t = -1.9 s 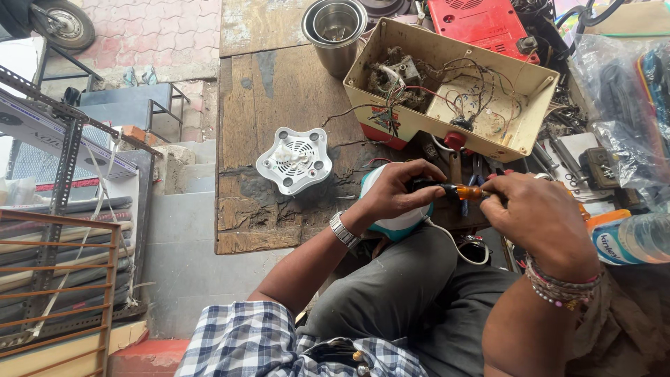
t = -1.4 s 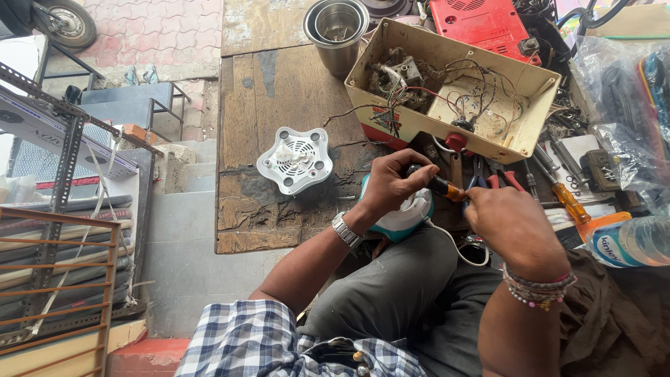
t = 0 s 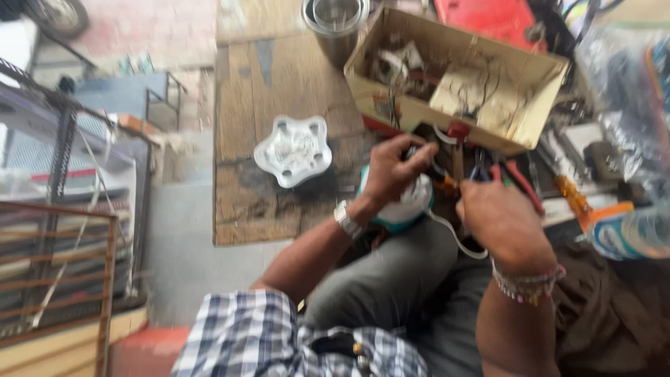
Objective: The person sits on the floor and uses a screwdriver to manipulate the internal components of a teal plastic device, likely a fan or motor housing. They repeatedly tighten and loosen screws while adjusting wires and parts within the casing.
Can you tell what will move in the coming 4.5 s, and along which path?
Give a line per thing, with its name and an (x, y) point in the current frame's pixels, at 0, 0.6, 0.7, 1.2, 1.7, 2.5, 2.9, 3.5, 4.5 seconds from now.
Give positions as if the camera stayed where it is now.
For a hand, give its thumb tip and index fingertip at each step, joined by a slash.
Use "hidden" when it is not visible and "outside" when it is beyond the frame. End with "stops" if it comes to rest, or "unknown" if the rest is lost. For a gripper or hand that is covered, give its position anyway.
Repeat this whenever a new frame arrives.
black and orange handled screwdriver: (444, 181) (446, 191) (447, 185) (463, 185) (469, 181) (471, 189) (506, 192) (582, 165) (499, 176)
teal and white motor housing: (398, 201) (398, 201) (398, 201) (398, 201) (398, 201) (398, 201) (414, 197) (395, 190) (421, 212)
white power cord: (455, 239) (455, 239) (455, 239) (455, 239) (455, 239) (455, 239) (455, 239) (455, 239) (377, 252)
left hand: (433, 148)/(430, 146) (434, 161)/(430, 159) (429, 162)/(429, 163) (434, 184)/(435, 159) (432, 179)/(434, 154) (432, 184)/(439, 167) (433, 213)/(414, 181) (413, 214)/(378, 191) (369, 186)/(405, 184)
right hand: (465, 198)/(469, 200) (466, 210)/(466, 203) (465, 208)/(470, 196) (487, 203)/(493, 192) (497, 200)/(500, 188) (492, 204)/(496, 194) (512, 212)/(515, 189) (561, 178)/(595, 168) (485, 196)/(475, 169)

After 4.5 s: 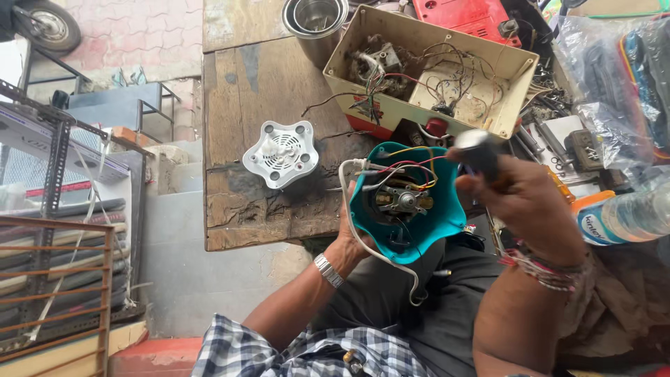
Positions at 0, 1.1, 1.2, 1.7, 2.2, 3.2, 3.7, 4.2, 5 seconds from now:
black and orange handled screwdriver: (478, 162) (351, 220) (343, 219) (393, 195) outside (491, 162) (491, 162) (491, 162) hidden
teal and white motor housing: (406, 201) (412, 192) (403, 198) (392, 218) (392, 180) (393, 172) (400, 175) (400, 173) (399, 180)
long orange handled screwdriver: (551, 176) (551, 176) (551, 176) (551, 176) (551, 176) (546, 170) (572, 165) (587, 147) (498, 167)
white power cord: (361, 243) (368, 165) (358, 166) (370, 234) (379, 208) (377, 203) (375, 206) (378, 205) (418, 221)
left hand: (354, 176)/(391, 174) (352, 182)/(378, 195) (351, 175)/(365, 185) (363, 182)/(370, 171) (356, 152)/(355, 157) (357, 148)/(355, 148) (357, 160)/(354, 147) (349, 144)/(355, 145) (358, 159)/(337, 126)
right hand: (465, 183)/(456, 156) (369, 231)/(358, 221) (357, 230)/(346, 217) (397, 210)/(390, 187) (640, 161)/(666, 156) (549, 187)/(560, 169) (575, 175)/(598, 160) (610, 159)/(619, 148) (497, 171)/(510, 147)

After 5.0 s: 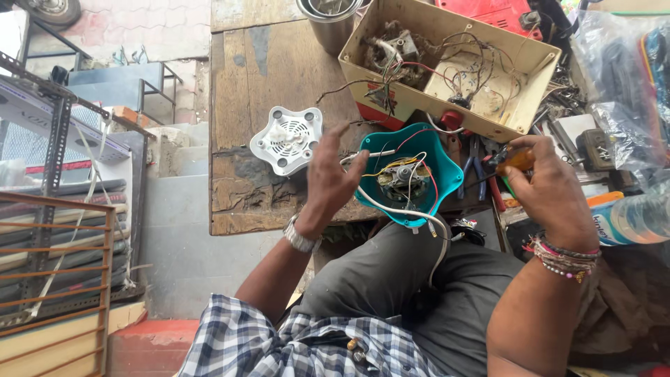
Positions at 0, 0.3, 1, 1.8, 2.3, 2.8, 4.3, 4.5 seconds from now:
white power cord: (385, 207) (385, 207) (385, 207) (385, 207) (385, 207) (385, 207) (336, 225) (328, 260)
left hand: (366, 153)/(346, 119) (357, 219)/(300, 92) (413, 209)/(414, 171) (414, 218)/(390, 200) (415, 217)/(389, 201) (415, 219)/(387, 203) (308, 197)/(312, 194) (302, 233)/(329, 217)

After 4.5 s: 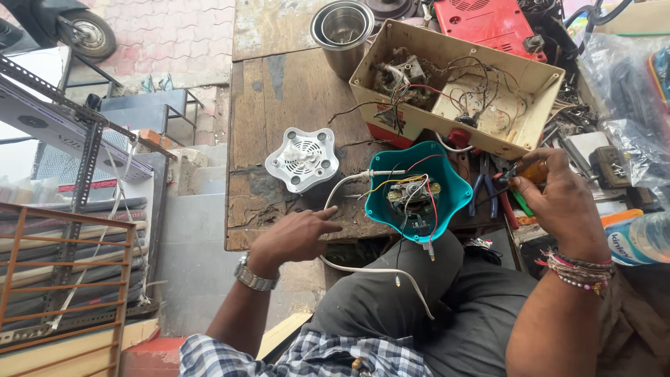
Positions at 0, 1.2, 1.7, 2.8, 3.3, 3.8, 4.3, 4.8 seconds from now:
long orange handled screwdriver: (523, 177) (529, 181) (576, 237) (585, 276) (541, 323) (593, 267) (530, 327) (516, 325)
white power cord: (337, 267) (360, 260) stops
left hand: (312, 240)/(339, 226) (283, 187)/(255, 168) (254, 179)/(224, 171) stops
right hand: (516, 180)/(536, 159) (506, 195)/(517, 179) (555, 257)/(553, 205) (544, 344)/(520, 332) (532, 358)/(503, 324) (567, 329)/(571, 336) (529, 357)/(496, 320) (507, 357)/(475, 323)

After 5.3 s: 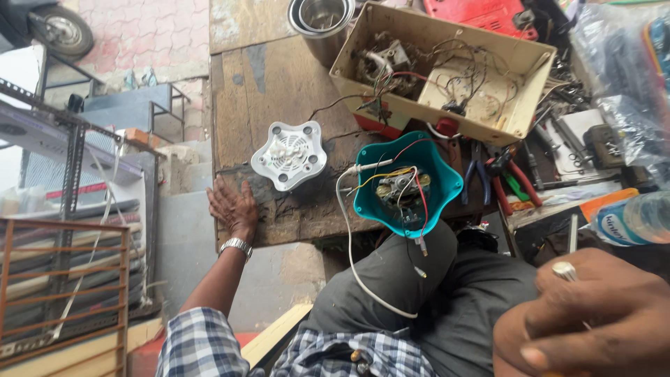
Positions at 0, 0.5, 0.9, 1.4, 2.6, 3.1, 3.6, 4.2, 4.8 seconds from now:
long orange handled screwdriver: (573, 257) (567, 252) (520, 329) (574, 251) (564, 251) (561, 246) (554, 302) (530, 329) (590, 270)
right hand: (560, 355)/(540, 349) (544, 367)/(531, 350) (508, 365)/(480, 327) (553, 373)/(508, 355) (524, 362)/(502, 332) (531, 368)/(500, 342) (524, 365)/(492, 337) (524, 358)/(496, 321) (544, 365)/(504, 345)

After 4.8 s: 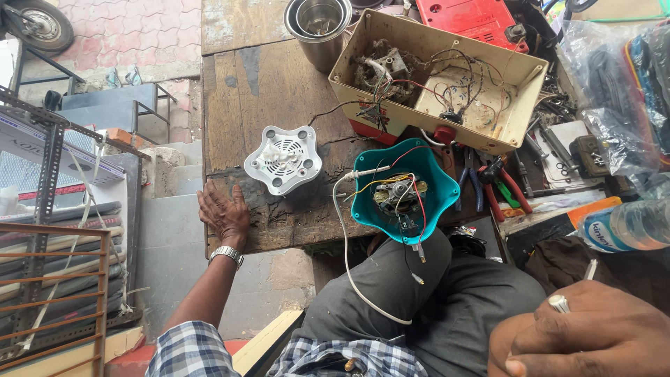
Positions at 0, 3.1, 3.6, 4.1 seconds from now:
long orange handled screwdriver: (586, 281) hidden hidden (609, 211)
left hand: (238, 186)/(207, 181) (385, 169)/(374, 135) (430, 239)/(423, 211) (366, 175)/(354, 148)

